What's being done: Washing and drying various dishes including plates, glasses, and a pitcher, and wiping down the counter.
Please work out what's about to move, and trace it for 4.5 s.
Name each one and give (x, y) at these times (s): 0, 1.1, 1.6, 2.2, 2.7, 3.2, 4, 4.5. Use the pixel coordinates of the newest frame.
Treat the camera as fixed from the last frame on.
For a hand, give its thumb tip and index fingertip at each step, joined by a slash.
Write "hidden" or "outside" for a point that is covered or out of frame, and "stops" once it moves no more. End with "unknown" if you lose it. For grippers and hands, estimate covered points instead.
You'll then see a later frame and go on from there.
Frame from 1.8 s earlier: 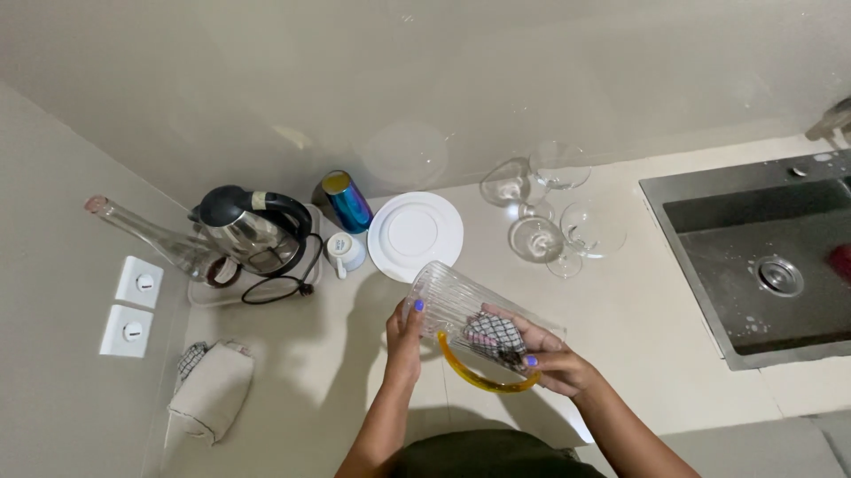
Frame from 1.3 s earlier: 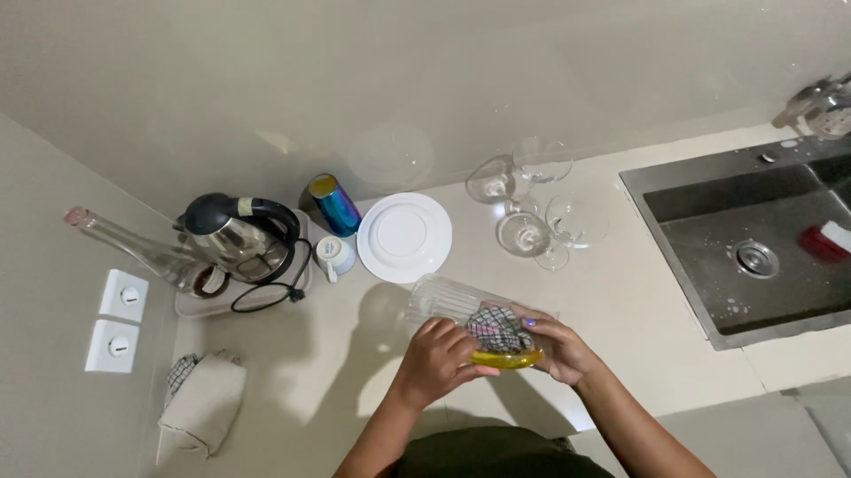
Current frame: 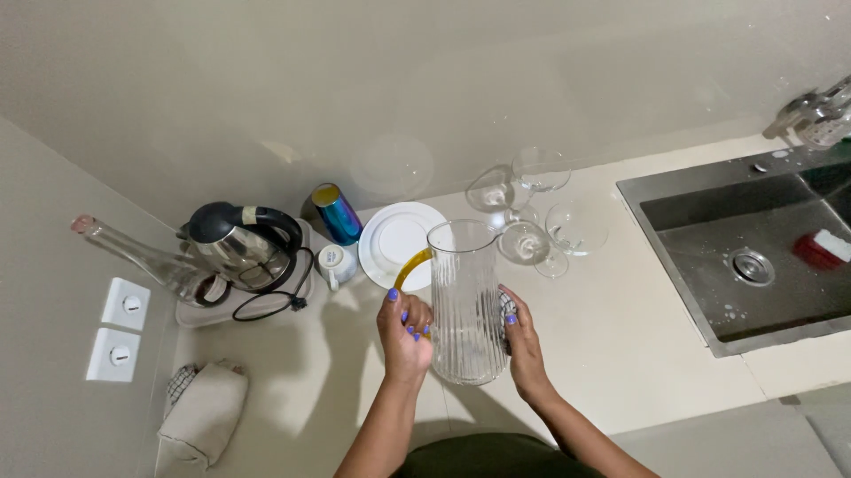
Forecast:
ribbed glass pitcher with yellow handle: (465, 303) (460, 318) (469, 322) (464, 317) (465, 311) (445, 293) (356, 286) (476, 292)
small checkered cloth: (507, 316) (503, 316) (505, 321) (503, 348) (527, 342) (484, 364) (557, 299) (508, 342)
left hand: (392, 294)/(401, 318) (379, 290)/(396, 320) (387, 287)/(400, 320) (380, 287)/(394, 319) (389, 293)/(401, 322) (371, 293)/(383, 319) (285, 241)/(324, 212) (387, 267)/(408, 296)
right hand: (508, 318)/(501, 290) (508, 330)/(504, 293) (508, 339)/(500, 308) (519, 355)/(494, 320) (534, 344)/(516, 326) (490, 372)/(475, 362) (577, 286)/(564, 268) (513, 348)/(509, 328)

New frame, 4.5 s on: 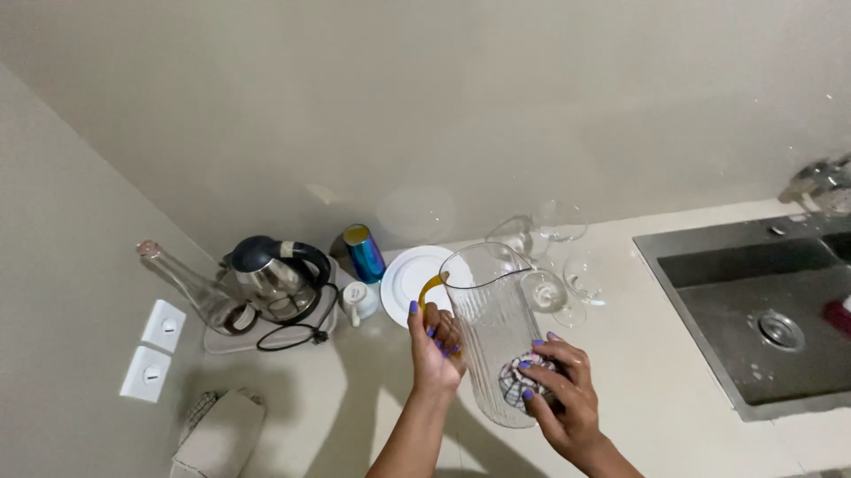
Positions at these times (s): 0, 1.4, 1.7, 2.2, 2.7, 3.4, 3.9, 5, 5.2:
ribbed glass pitcher with yellow handle: (495, 332) (510, 443) (478, 427) (488, 421) (509, 428) (524, 428) (508, 428) (522, 420) (510, 388)
small checkered cloth: (524, 381) (526, 388) (548, 393) (613, 420) (588, 397) (533, 375) (530, 381) (551, 386) (544, 388)
left hand: (412, 300)/(429, 330) (433, 374)/(447, 376) (424, 367)/(434, 366) (464, 351)/(458, 350) (476, 357)/(468, 360) (465, 357)/(471, 361) (456, 351)/(469, 360) (457, 349)/(466, 354) (447, 322)/(474, 321)
right hand: (529, 388)/(526, 367) (537, 384)/(510, 369) (567, 391)/(527, 371) (668, 436)/(584, 392) (660, 426)/(557, 371) (586, 380)/(511, 364) (590, 391)/(509, 366) (623, 414)/(525, 365) (547, 373)/(527, 353)

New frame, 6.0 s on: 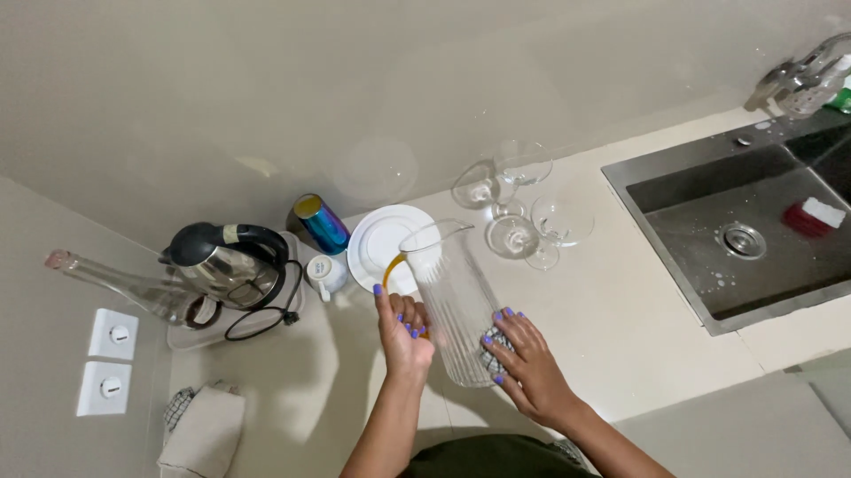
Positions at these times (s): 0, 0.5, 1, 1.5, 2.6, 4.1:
ribbed glass pitcher with yellow handle: (453, 305) (419, 313) (433, 326) (463, 307) (436, 177) (441, 175)
small checkered cloth: (497, 349) (493, 349) (498, 336) (527, 327) (539, 324) (601, 245)
left hand: (374, 287)/(394, 321) (338, 308)/(360, 339) (372, 336)/(396, 358) (443, 329)/(405, 297) (434, 206)/(440, 220) (444, 205)/(450, 214)
right hand: (496, 373)/(486, 339) (503, 359)/(482, 337) (480, 362)/(502, 308) (526, 330)/(524, 310) (537, 316)/(531, 306) (599, 236)/(605, 227)

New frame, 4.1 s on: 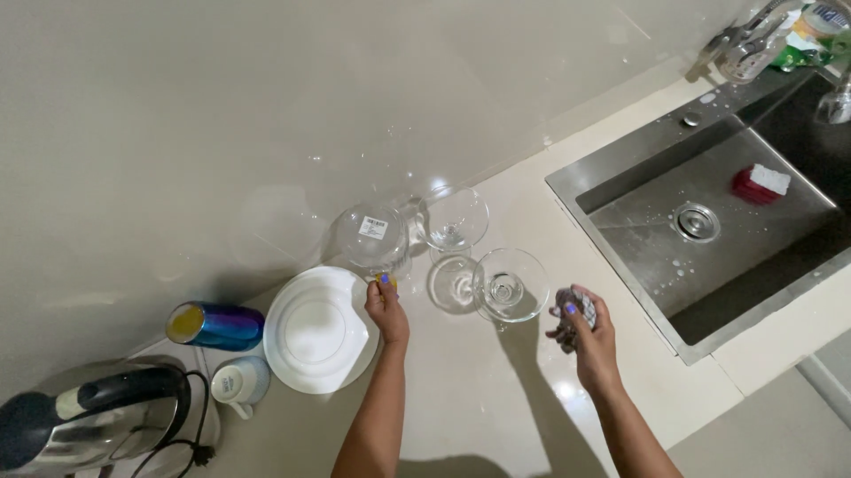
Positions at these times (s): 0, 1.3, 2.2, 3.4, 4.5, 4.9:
ribbed glass pitcher with yellow handle: (372, 246) (403, 252) stops
small checkered cloth: (573, 316) (554, 416) (836, 385) outside outside (848, 270)
clear stemmed cocktail glass: (507, 288) (526, 407) (676, 334) (787, 303) (763, 280) (748, 289)
left hand: (384, 279)/(393, 286) (554, 452)/(526, 395) (708, 370)/(673, 319) (847, 338)/(829, 274) (811, 324)/(802, 260) (727, 253)/(756, 245)
right hand: (569, 308)/(574, 289) (566, 436)/(558, 390) (836, 391)/outside outside outside outside

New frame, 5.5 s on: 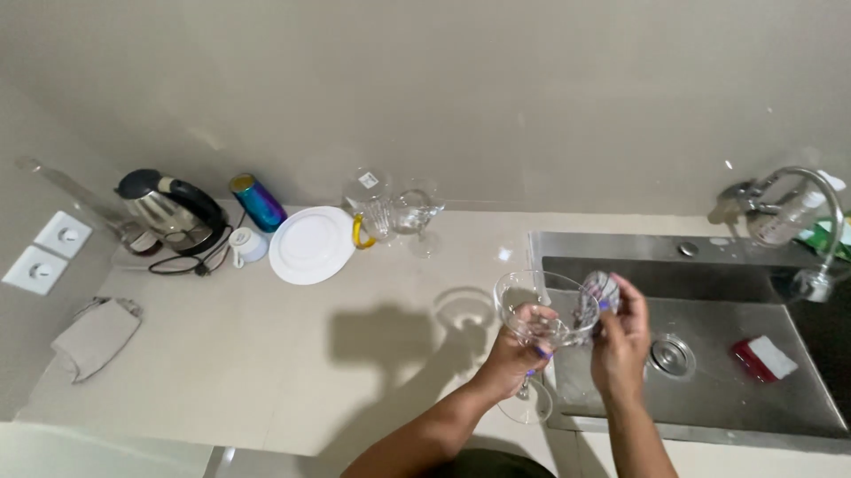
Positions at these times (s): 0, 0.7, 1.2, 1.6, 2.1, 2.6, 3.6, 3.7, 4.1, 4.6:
small checkered cloth: (596, 299) (406, 352) (345, 320) (297, 335) (356, 336) (478, 286) (482, 407) (435, 417) (556, 281) (495, 236)
clear stemmed cocktail glass: (537, 335) (383, 307) (312, 285) (297, 330) (284, 345) (291, 307) (356, 273) (364, 271) (375, 269) (375, 260)
left hand: (551, 346)/(554, 319) (374, 277)/(388, 291) (327, 294)/(341, 298) (330, 346)/(330, 325) (297, 339)/(305, 329) (305, 300)/(309, 311) (365, 264)/(371, 271) (372, 265)/(378, 271) (386, 262)/(387, 272) (383, 255)/(387, 260)
right hand: (604, 301)/(613, 283) (395, 386)/(398, 348) (332, 321)/(334, 306) (285, 333)/(293, 320) (350, 350)/(356, 336) (475, 294)/(480, 291) (472, 421)/(474, 403) (445, 423)/(441, 415) (545, 290)/(557, 277) (508, 214)/(499, 221)

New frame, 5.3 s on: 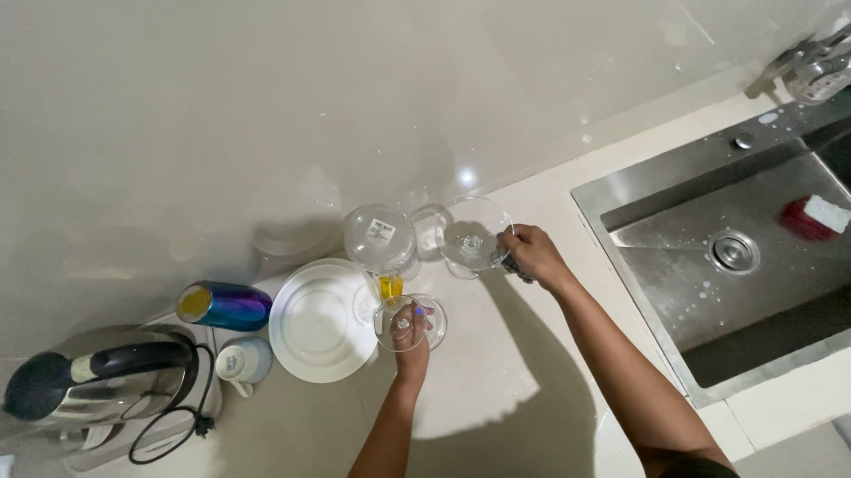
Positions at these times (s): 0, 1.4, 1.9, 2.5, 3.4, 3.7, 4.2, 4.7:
small checkered cloth: (512, 259) (647, 386) (643, 390) (644, 397) (555, 457) outside (514, 363) (455, 270)
clear stemmed cocktail glass: (473, 243) (599, 337) (595, 340) (593, 344) (477, 433) (470, 452) (421, 477) (425, 437)
left hand: (418, 310)/(428, 311) (424, 302)/(427, 308) (426, 303)/(427, 310) (430, 313)/(422, 304) outside/(483, 415) outside/(476, 439) outside/(422, 451) (424, 435)/(427, 402)
right hand: (502, 235)/(500, 250) (664, 359)/(646, 361) (661, 362)/(643, 367) (662, 367)/(643, 376) (564, 470)/(555, 451) outside (525, 381)/(513, 352) (459, 292)/(454, 266)

